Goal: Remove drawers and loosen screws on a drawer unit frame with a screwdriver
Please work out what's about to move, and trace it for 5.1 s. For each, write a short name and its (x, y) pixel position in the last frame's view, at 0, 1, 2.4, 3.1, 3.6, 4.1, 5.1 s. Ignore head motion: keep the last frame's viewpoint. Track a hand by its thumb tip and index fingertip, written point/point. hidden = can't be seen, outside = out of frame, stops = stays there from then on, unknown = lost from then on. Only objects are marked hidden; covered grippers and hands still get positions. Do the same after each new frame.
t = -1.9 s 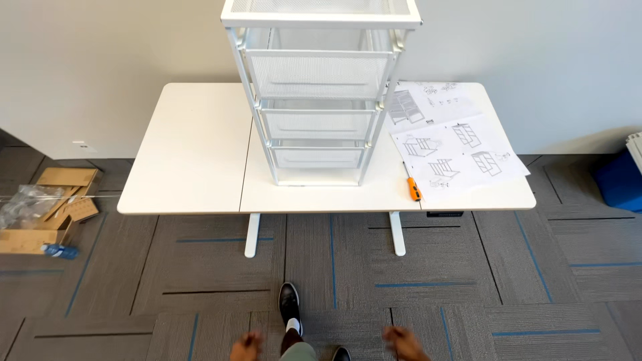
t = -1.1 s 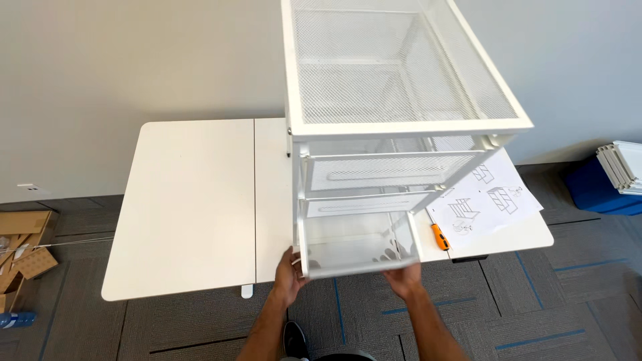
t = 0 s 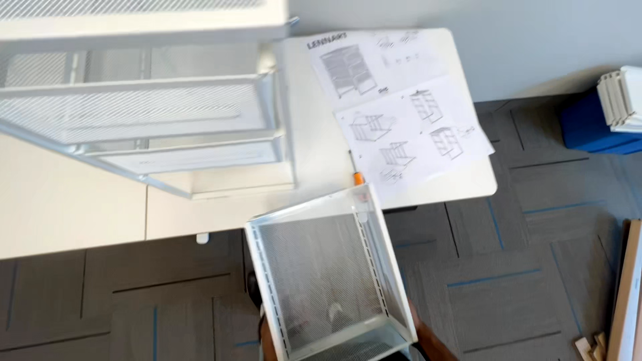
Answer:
white mesh drawer: (329, 279) (425, 125) (432, 136) stops
white mesh drawer: (186, 157) (186, 157) (229, 174) (241, 248) (326, 275) (445, 144) (449, 109)
left hand: (291, 326)/(291, 302) (393, 141)/(377, 122) (135, 183)/(181, 174) (122, 249)/(177, 226) (237, 260)/(268, 270) (390, 177)/(373, 129) (425, 128)/(390, 103)
right hand: (467, 284)/(364, 254) (471, 144)/(476, 138) (332, 182)/(306, 179) (342, 237)/(317, 221) (419, 304)/(375, 285) (549, 190)/(510, 189) (530, 143)/(529, 140)

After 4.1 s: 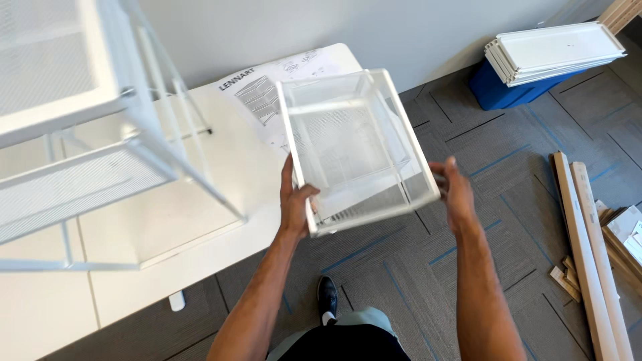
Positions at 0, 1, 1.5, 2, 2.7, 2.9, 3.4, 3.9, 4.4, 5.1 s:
white mesh drawer: (356, 148) (353, 122) (365, 116) stops
white mesh drawer: (70, 175) (70, 175) (70, 175) (70, 175) (148, 136) (153, 165) (156, 222) (193, 307) outside outside
left hand: (316, 192)/(291, 154) (337, 139)/(304, 126) (259, 212)/(262, 205) (1, 272)/(24, 243) outside/(27, 243) outside/(4, 277) outside/(4, 346) outside outside outside
right hand: (447, 161)/(423, 169) (424, 127)/(426, 124) (375, 158)/(374, 151) (181, 211)/(179, 197) (216, 181)/(218, 179) (245, 189)/(230, 181) (228, 339)/(216, 284) outside/(282, 340) (161, 360)/(149, 344) outside/(27, 297)

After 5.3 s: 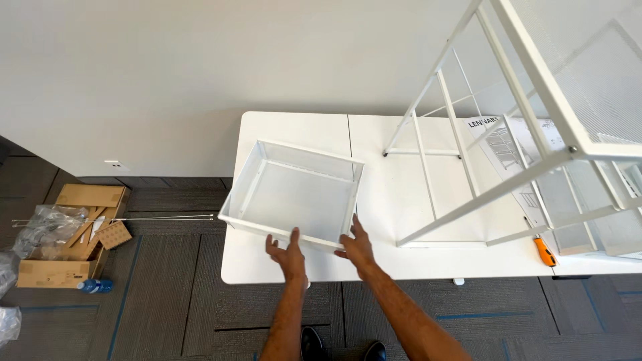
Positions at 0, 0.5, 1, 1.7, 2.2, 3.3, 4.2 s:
white mesh drawer: (293, 196) (297, 151) (302, 152) stops
white metal drawer unit frame: (522, 135) (522, 135) (522, 135) (531, 150) (512, 146) (521, 139) (566, 145)
left hand: (299, 227)/(269, 235) (297, 186)/(287, 194) (335, 205)/(327, 198) (464, 187)/(467, 185) (412, 172)/(420, 174) (574, 240)/(572, 220) (473, 190)/(469, 169)
right hand: (337, 236)/(354, 213) (346, 184)/(358, 177) (393, 236)/(388, 223) (576, 216)/(582, 199) (554, 234)/(557, 215) (584, 128)/(598, 100) (634, 206)/(640, 190)

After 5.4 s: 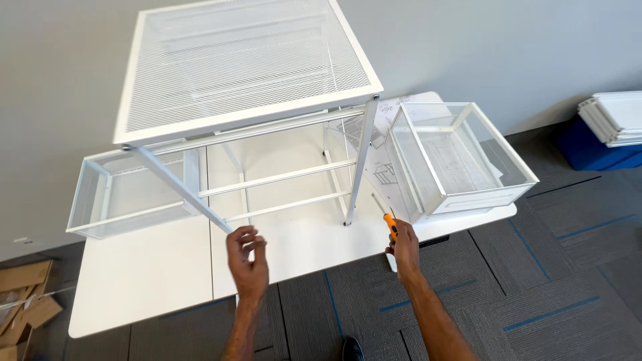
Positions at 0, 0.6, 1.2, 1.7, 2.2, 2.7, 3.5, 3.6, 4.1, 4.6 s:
white metal drawer unit frame: (261, 125) (261, 125) (263, 134) (258, 131) (262, 139) stops
orange-handled screwdriver: (390, 223) (415, 199) (431, 164) (420, 161) (417, 152) (404, 139) (410, 145) (413, 160) (419, 161) (415, 150)
left hand: (259, 237)/(251, 227) (345, 157)/(339, 135) (330, 91)/(340, 106) (343, 92)/(350, 113) (335, 87)/(355, 120) (337, 88)/(352, 120) (338, 87)/(353, 115) (338, 87)/(353, 115) (337, 88)/(352, 114) (338, 87)/(353, 110)
right hand: (403, 231)/(391, 223) (407, 183)/(423, 169) (406, 154)/(416, 133) (404, 155)/(417, 132) (403, 142)/(419, 122) (404, 157)/(402, 122) (396, 157)/(394, 141) (396, 155)/(398, 136) (396, 152)/(412, 135) (402, 155)/(402, 138)

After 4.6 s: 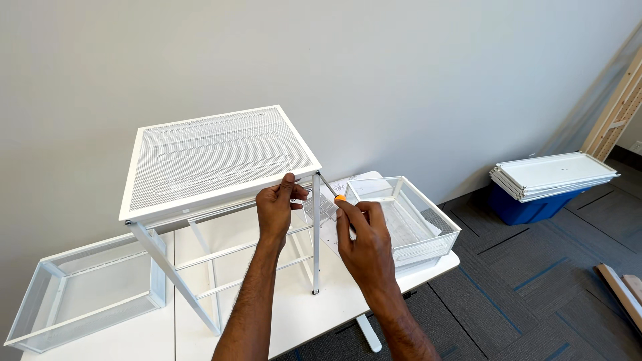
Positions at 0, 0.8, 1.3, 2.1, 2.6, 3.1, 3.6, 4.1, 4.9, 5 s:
right hand: (340, 214)/(339, 201) (344, 217)/(340, 199) (342, 210)/(347, 201) (349, 208)/(346, 199) (341, 211)/(348, 193) (347, 217)/(348, 192) (336, 214)/(343, 198) stops

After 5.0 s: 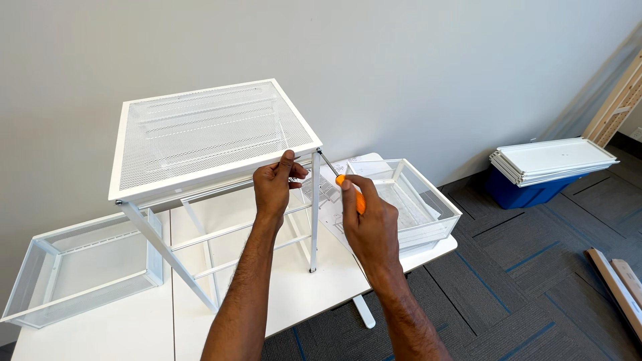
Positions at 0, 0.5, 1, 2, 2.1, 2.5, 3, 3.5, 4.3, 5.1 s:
orange-handled screwdriver: (349, 192) (349, 191) (353, 193) (352, 196) (352, 197) (363, 205) (379, 252) (363, 287) (370, 293) (305, 304)
small metal screw: (319, 151) (319, 151) (319, 152) (319, 153) (319, 152) (327, 159) (335, 216) (337, 269) stops
left hand: (289, 150)/(302, 167) (289, 150)/(302, 166) (289, 151)/(301, 160) (289, 151)/(300, 160) (289, 151)/(300, 160) (288, 150)/(302, 164) (290, 177)/(306, 186) (325, 292)/(328, 296) (341, 298)/(340, 282) (134, 287)/(134, 284)
right hand: (341, 186)/(345, 177) (352, 187)/(349, 176) (353, 190)/(352, 179) (347, 194)/(352, 182) (347, 194)/(351, 183) (361, 202)/(363, 191) (379, 248)/(374, 241) (362, 291)/(362, 286) (369, 296)/(368, 293) (299, 310)/(302, 301)

